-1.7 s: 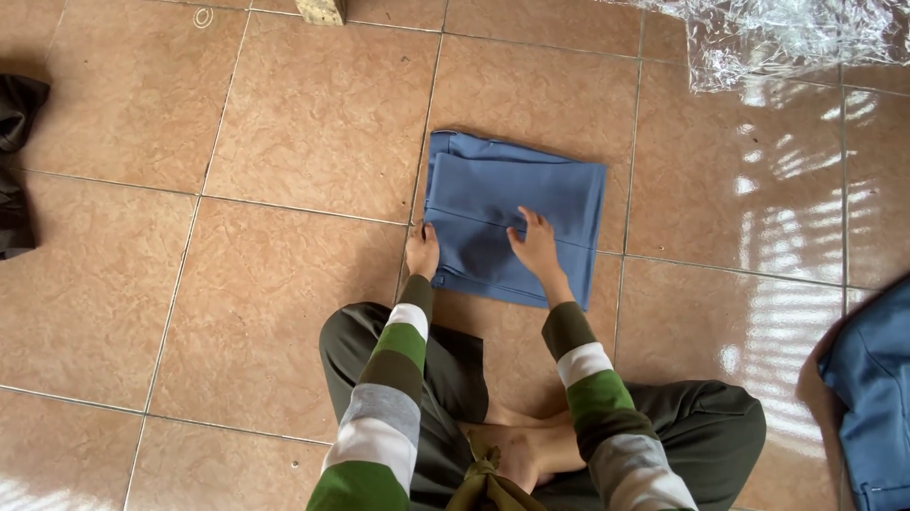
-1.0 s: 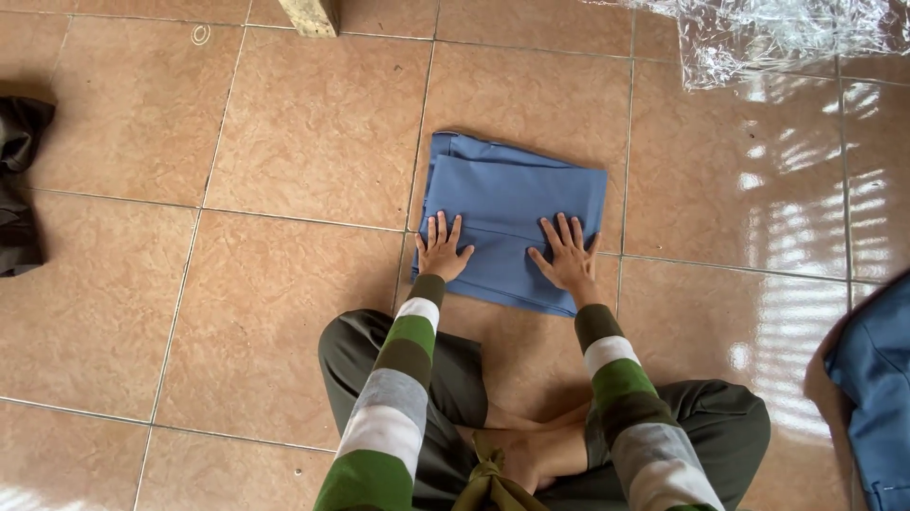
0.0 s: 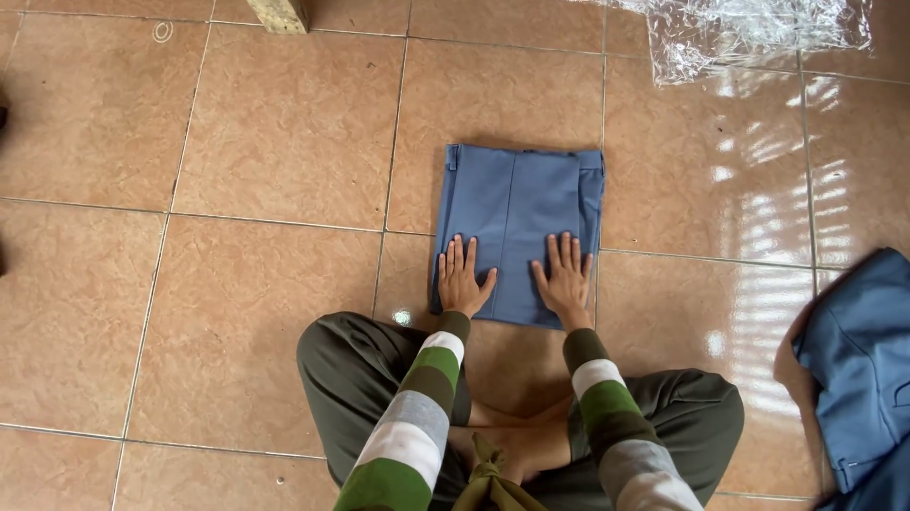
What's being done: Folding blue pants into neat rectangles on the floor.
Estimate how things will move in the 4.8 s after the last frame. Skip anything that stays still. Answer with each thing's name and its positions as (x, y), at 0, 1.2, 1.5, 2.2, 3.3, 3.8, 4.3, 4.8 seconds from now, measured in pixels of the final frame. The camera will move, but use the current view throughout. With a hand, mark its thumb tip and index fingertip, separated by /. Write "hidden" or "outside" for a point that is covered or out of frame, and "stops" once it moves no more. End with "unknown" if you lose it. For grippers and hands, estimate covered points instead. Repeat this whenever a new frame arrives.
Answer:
blue pants: (518, 234) (521, 237) (524, 238) (632, 214) (525, 226) (530, 218) (524, 223) (521, 226)
left hand: (494, 270)/(474, 238) (494, 269)/(473, 236) (499, 270)/(478, 238) (493, 242)/(488, 236) (492, 247)/(470, 220) (519, 213)/(502, 180) (455, 216)/(434, 183) (481, 199)/(464, 214)
right hand: (534, 262)/(550, 236) (558, 246)/(583, 254) (561, 236)/(584, 229) (568, 218)/(601, 190) (558, 252)/(579, 228) (529, 208)/(547, 183) (603, 228)/(620, 225) (547, 225)/(569, 226)

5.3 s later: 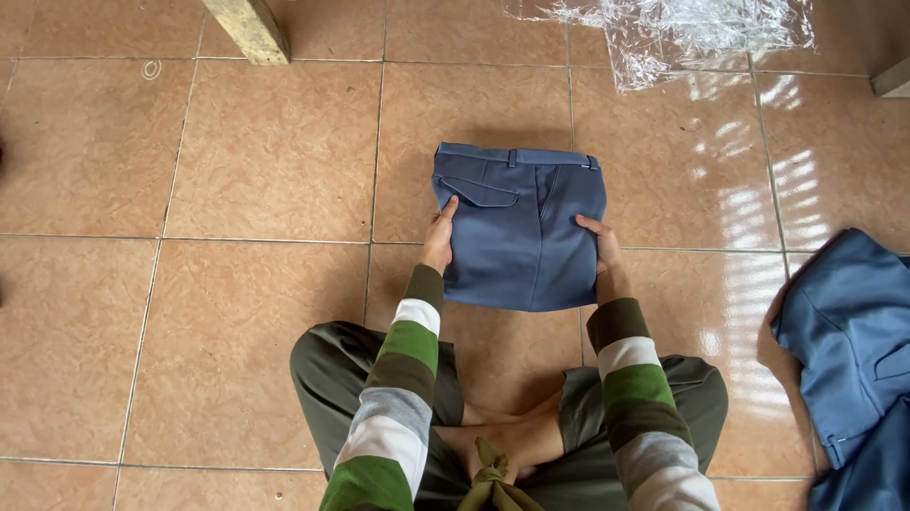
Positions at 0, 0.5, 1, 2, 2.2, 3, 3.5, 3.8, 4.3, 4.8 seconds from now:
blue pants: (519, 227) (468, 206) (273, 262) outside outside outside outside outside (152, 510) (158, 497)
left hand: (457, 194)/(444, 209) (385, 193)/(391, 196) (171, 290)/(186, 283) outside outside outside outside outside outside (207, 480)/(158, 508)
right hand: (578, 218)/(580, 216) (527, 188)/(529, 177) (332, 213)/(337, 204) (264, 455)/(236, 434) (275, 426)/(241, 421) outside/(164, 492) (209, 456)/(193, 418) (200, 508)/(172, 489) (207, 471)/(191, 438) (224, 408)/(192, 379)

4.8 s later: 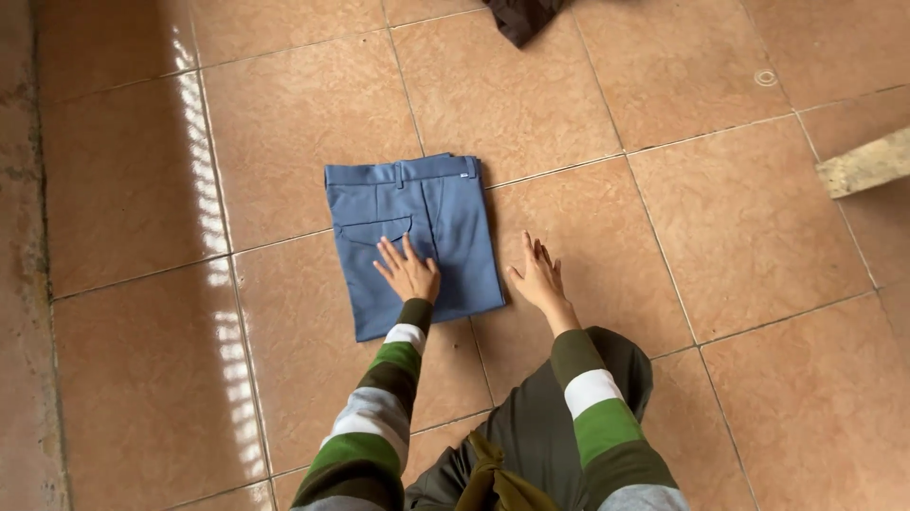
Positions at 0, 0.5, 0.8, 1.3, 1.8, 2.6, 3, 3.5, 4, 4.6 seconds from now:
left hand: (429, 263)/(404, 234) (645, 280)/(640, 237) (727, 360)/(740, 313) (740, 468)/(774, 434) outside outside outside outside outside outside
right hand: (508, 269)/(525, 232) (659, 304)/(707, 282) (718, 385)/(765, 383) (775, 496)/outside outside outside outside outside outside outside

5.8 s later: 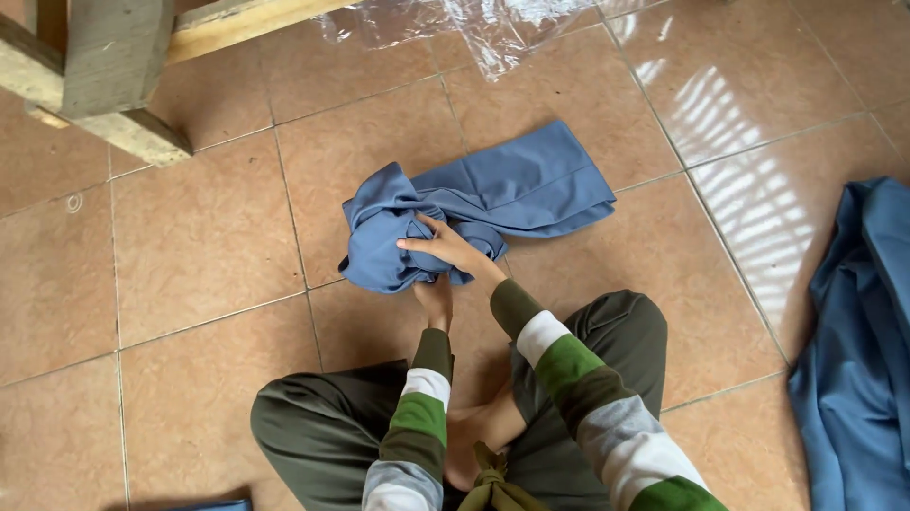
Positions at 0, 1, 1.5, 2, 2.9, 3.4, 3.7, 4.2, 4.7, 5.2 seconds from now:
blue pants: (462, 206) (432, 217) (405, 227) (391, 232) (412, 222) (397, 233) (395, 240) (389, 240) (409, 223) (416, 230)
left hand: (445, 263)/(442, 262) (375, 257)/(308, 249) (431, 285)/(377, 236) (357, 249)/(352, 242) (399, 292)/(391, 292) (377, 273)/(366, 258) (391, 268)/(339, 253) (333, 205)/(326, 201) (316, 197)/(299, 190) (379, 229)/(369, 231)
right hand: (385, 246)/(403, 218) (421, 231)/(426, 229) (424, 232)/(403, 228) (382, 294)/(391, 206) (414, 210)/(429, 194) (438, 198)/(425, 187) (408, 221)/(394, 212) (401, 286)/(406, 251) (458, 248)/(465, 243) (417, 238)/(441, 238)

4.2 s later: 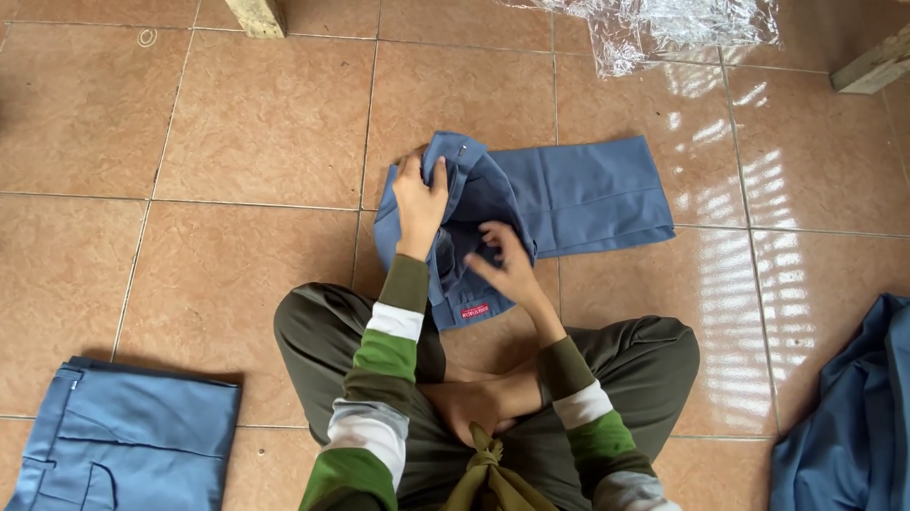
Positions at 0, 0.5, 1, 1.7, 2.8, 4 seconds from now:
blue pants: (509, 210) (508, 200) (523, 207) (527, 218) (533, 198) (514, 188)
left hand: (438, 157)/(431, 150) (422, 142)/(409, 130) (463, 196)/(453, 195) (479, 222)/(472, 220) (455, 170)/(447, 188) (467, 120)/(447, 100)
right hand: (465, 258)/(482, 227) (517, 243)/(523, 240) (502, 218)/(523, 227) (542, 204)/(566, 195) (579, 189)/(577, 207) (461, 236)/(514, 204)

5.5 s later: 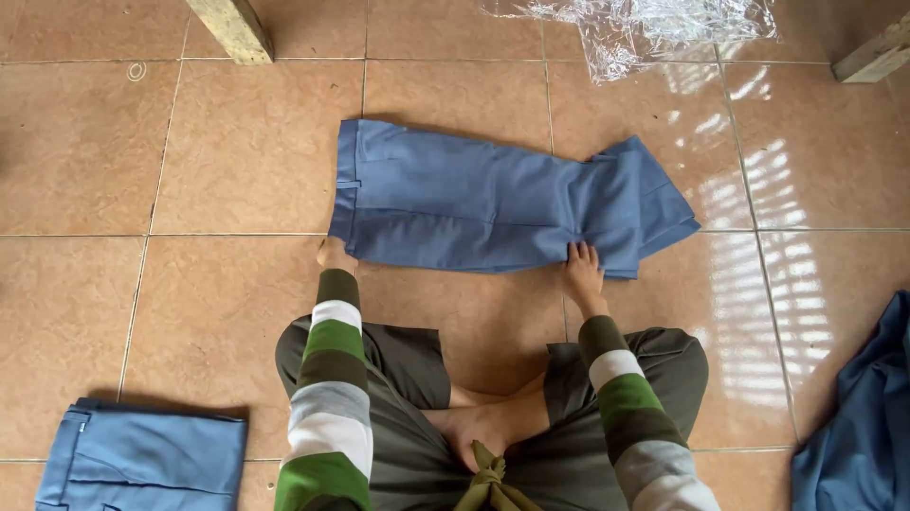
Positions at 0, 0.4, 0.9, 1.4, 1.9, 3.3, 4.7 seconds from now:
blue pants: (505, 203) (500, 206) (479, 205) (446, 214) (435, 205) (395, 219) (394, 221)
left hand: (335, 243)/(334, 233) (452, 249)/(429, 219) (446, 259)/(419, 229) (374, 265)/(342, 238) (425, 254)/(393, 233) (460, 276)/(421, 248) (461, 279)/(420, 247)
right hand: (563, 263)/(571, 242) (554, 278)/(569, 249) (544, 275)/(541, 246) (473, 277)/(471, 253) (481, 268)/(475, 245) (554, 266)/(575, 239) (616, 249)/(625, 253)

